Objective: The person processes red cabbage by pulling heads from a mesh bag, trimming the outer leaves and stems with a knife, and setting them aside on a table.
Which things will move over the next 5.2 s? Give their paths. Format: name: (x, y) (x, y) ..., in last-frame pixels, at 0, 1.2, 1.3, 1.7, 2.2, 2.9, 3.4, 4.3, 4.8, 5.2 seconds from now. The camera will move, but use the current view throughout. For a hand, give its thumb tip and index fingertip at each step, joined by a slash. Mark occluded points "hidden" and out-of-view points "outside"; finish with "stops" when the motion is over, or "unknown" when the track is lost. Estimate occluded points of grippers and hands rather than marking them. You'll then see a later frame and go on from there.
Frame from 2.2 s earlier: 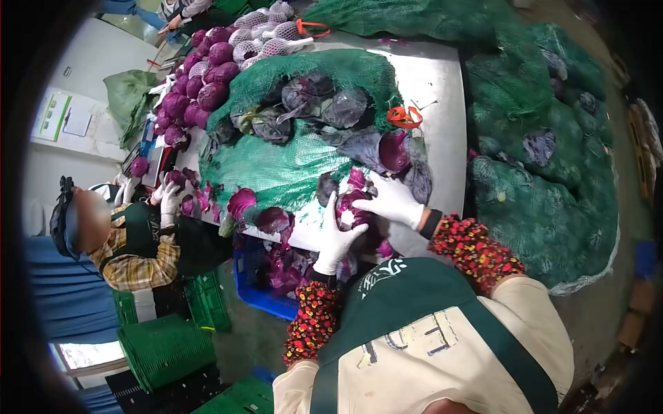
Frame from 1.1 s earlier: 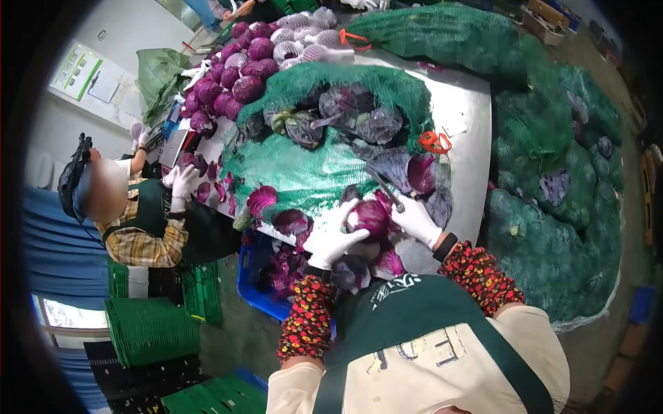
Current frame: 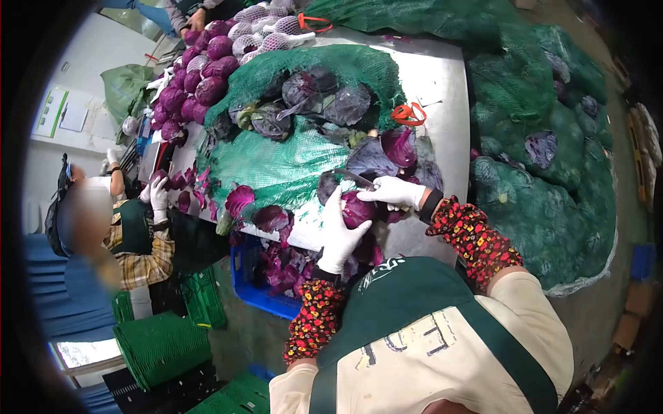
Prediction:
curved knife: (358, 180) (371, 180) (368, 187) (361, 172) (354, 177) (394, 149) (376, 144) (383, 146) (370, 96) (380, 98)
red cabbage head: (356, 210) (338, 200) (342, 194) (331, 193) (341, 203) (325, 222) (324, 202) (187, 73) hidden hidden
large red cabbage head: (348, 105) (348, 105) (348, 105) (348, 105) (348, 105) (348, 105) (348, 105) (348, 105) (348, 106) (360, 123)
left hand: (368, 222)/(338, 188) (349, 212)/(314, 190) (353, 205)/(316, 185) (306, 204)/(321, 186) (306, 209)/(324, 186) (319, 221)/(348, 202) (312, 198)/(336, 184) (187, 84)/(193, 78) (333, 107)/(324, 97) (362, 155)/(354, 144)
right hand: (358, 197)/(376, 202) (368, 199)/(379, 176) (363, 207)/(375, 189) (364, 204)/(370, 192) (370, 201)/(376, 193) (398, 168)/(404, 152) (368, 172)/(369, 177) (378, 164)/(378, 169) (367, 115)/(368, 108) (377, 117)/(375, 114)

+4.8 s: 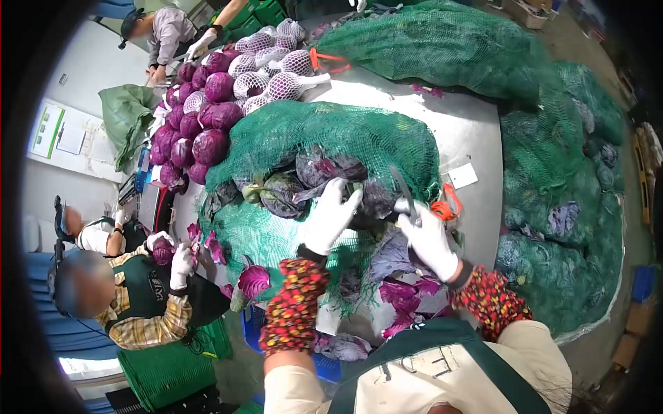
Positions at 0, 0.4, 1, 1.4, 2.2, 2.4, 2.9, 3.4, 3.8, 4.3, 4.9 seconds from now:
curved knife: (405, 194) (414, 192) (406, 247) (424, 301) (429, 263) (442, 268) (388, 318) (397, 258) (395, 303) (416, 308) (413, 279)
large red cabbage head: (377, 200) (389, 220) (390, 298) (415, 320) (427, 315) (392, 315) (398, 314) (400, 318) (385, 324) (406, 307) (410, 314)
left hand: (359, 199)/(348, 182) (391, 260)/(382, 247) (382, 332)/(356, 287) (419, 325)/(394, 293) (432, 325)/(418, 295) (393, 333)/(371, 295) (410, 330)/(394, 303) (409, 334)/(381, 302) (388, 342)/(363, 315) (418, 327)/(390, 289) (415, 327)/(397, 300)
right hand: (400, 219)/(401, 207) (410, 217)/(407, 210) (401, 275)/(400, 279) (439, 315)/(444, 307) (442, 274)/(444, 270) (445, 282)/(445, 284) (406, 322)/(403, 294) (409, 263)/(414, 256) (402, 317)/(405, 286) (429, 321)/(431, 312) (422, 291)/(423, 289)

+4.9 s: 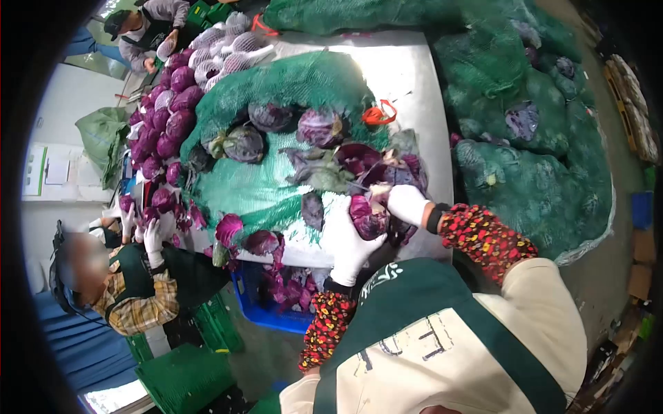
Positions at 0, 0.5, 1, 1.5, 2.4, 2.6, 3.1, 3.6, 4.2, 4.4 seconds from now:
curved knife: (373, 191) (370, 212) (357, 217) (351, 183) (372, 195) (378, 180) (361, 204) (352, 193) (359, 184) (361, 215)
large red cabbage head: (369, 215) (344, 231) (349, 226) (343, 245) (371, 227) (369, 236) (355, 217) (361, 214) (343, 237) (347, 230)
left hand: (380, 232)/(349, 199) (360, 248)/(321, 221) (360, 238)/(329, 214) (352, 266)/(318, 245) (388, 246)/(356, 213) (383, 256)/(345, 227) (373, 234)/(332, 208) (375, 228)/(336, 201) (365, 255)/(320, 236) (368, 246)/(324, 226)
right hand: (385, 201)/(386, 201) (379, 222)/(377, 212) (364, 223)/(363, 202) (365, 189)/(367, 184) (387, 209)/(386, 201) (391, 191)/(386, 179) (366, 211)/(365, 197) (370, 205)/(361, 194) (358, 201)/(363, 178) (358, 230)/(363, 202)

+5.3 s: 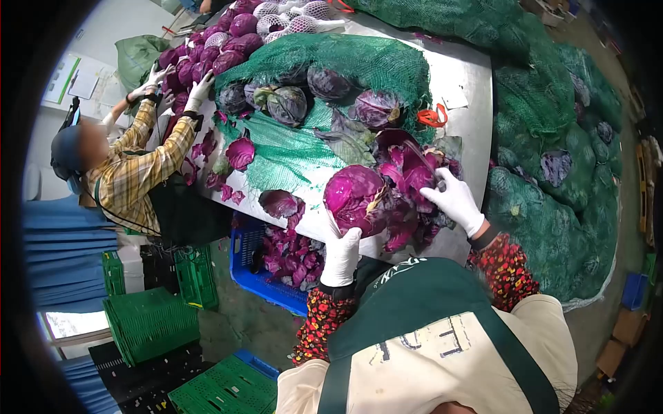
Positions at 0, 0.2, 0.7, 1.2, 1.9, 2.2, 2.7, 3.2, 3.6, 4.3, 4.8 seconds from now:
curved knife: (428, 166) (404, 170) (428, 176) (389, 177) (437, 154) (392, 180) (398, 173) (410, 161) (414, 202) (400, 161) (449, 133)
large red cabbage head: (355, 200) (358, 196) (345, 198) (360, 197) (361, 213) (362, 224) (366, 226) (374, 225) (349, 209) (344, 208) (340, 235)
left hand: (359, 229)/(329, 192) (381, 225)/(334, 190) (325, 218)/(334, 195) (325, 215)/(348, 192) (324, 216)/(364, 197) (385, 239)/(380, 211) (390, 237)/(387, 210) (364, 234)/(384, 215) (332, 214)/(357, 197) (378, 232)/(364, 201) (333, 218)/(356, 196)
right hand: (425, 190)/(436, 174) (399, 203)/(408, 180) (427, 204)/(426, 199) (386, 219)/(393, 175) (431, 187)/(437, 147) (400, 232)/(389, 190) (397, 230)/(398, 200) (406, 206)/(407, 200) (413, 242)/(414, 240) (399, 211)/(393, 198) (436, 163)/(442, 141)

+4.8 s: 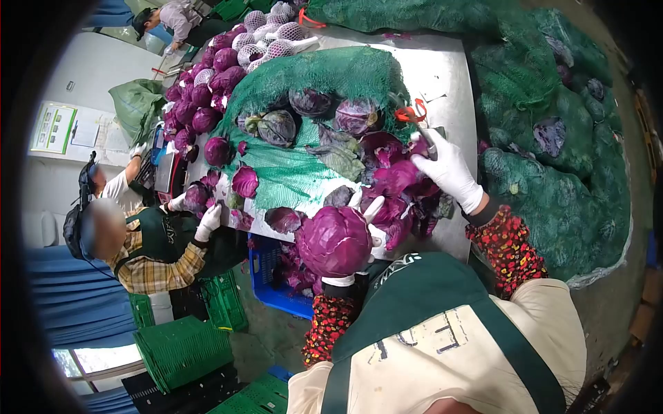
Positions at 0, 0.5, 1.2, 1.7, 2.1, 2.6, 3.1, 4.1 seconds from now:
curved knife: (421, 127) (375, 177) (380, 180) (380, 177) (380, 180) (378, 247) (392, 175) (375, 199)
large red cabbage head: (334, 241) (335, 218) (346, 205) (346, 204) (349, 202) (337, 204) (361, 219) (358, 211)
left hand: (324, 227)/(344, 203) (316, 229)/(332, 198) (323, 215)/(330, 199) (324, 214)/(330, 197) (334, 212)/(333, 195) (305, 213)/(336, 189) (375, 232)/(376, 207) (381, 227)/(331, 197)
right hand: (412, 158)/(416, 136) (373, 224)/(374, 209) (381, 228)/(379, 220) (372, 215)/(380, 201) (373, 204)/(373, 185) (396, 252)/(396, 245) (396, 204)/(380, 193) (383, 215)/(391, 206)

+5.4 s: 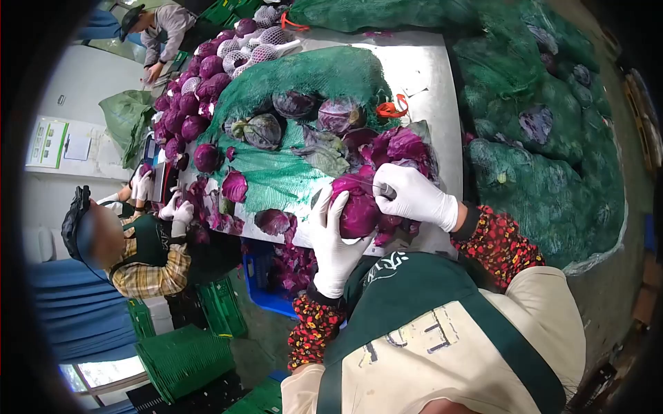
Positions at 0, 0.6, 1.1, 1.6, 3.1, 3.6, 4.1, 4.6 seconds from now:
curved knife: (363, 183) (395, 142) (440, 121) (398, 158) (412, 99) (355, 199) (318, 108) (337, 155)
large red cabbage head: (352, 208) (346, 199) (320, 203) (303, 203) (211, 134) stops
red cabbage with grayish leaves: (340, 115) (340, 115) (340, 115) (340, 115) (340, 115) (340, 115) (333, 119) (337, 143)
pile of loose cabbage leaves: (395, 159) (395, 159) (395, 159) (395, 159) (381, 157) (332, 214) (290, 208) (250, 235)
left hand: (369, 230)/(344, 193) (371, 224)/(323, 184) (286, 220)/(312, 194) (290, 213)/(318, 189) (367, 139)/(361, 106) (353, 243)/(361, 215) (264, 240)/(252, 229) (282, 233)/(273, 225)
right hand: (377, 200)/(377, 190) (382, 186)/(387, 184) (421, 149)/(423, 155) (385, 184)/(388, 185) (408, 117)/(406, 110) (362, 213)/(354, 197) (334, 119)/(330, 107) (352, 168)/(338, 159)

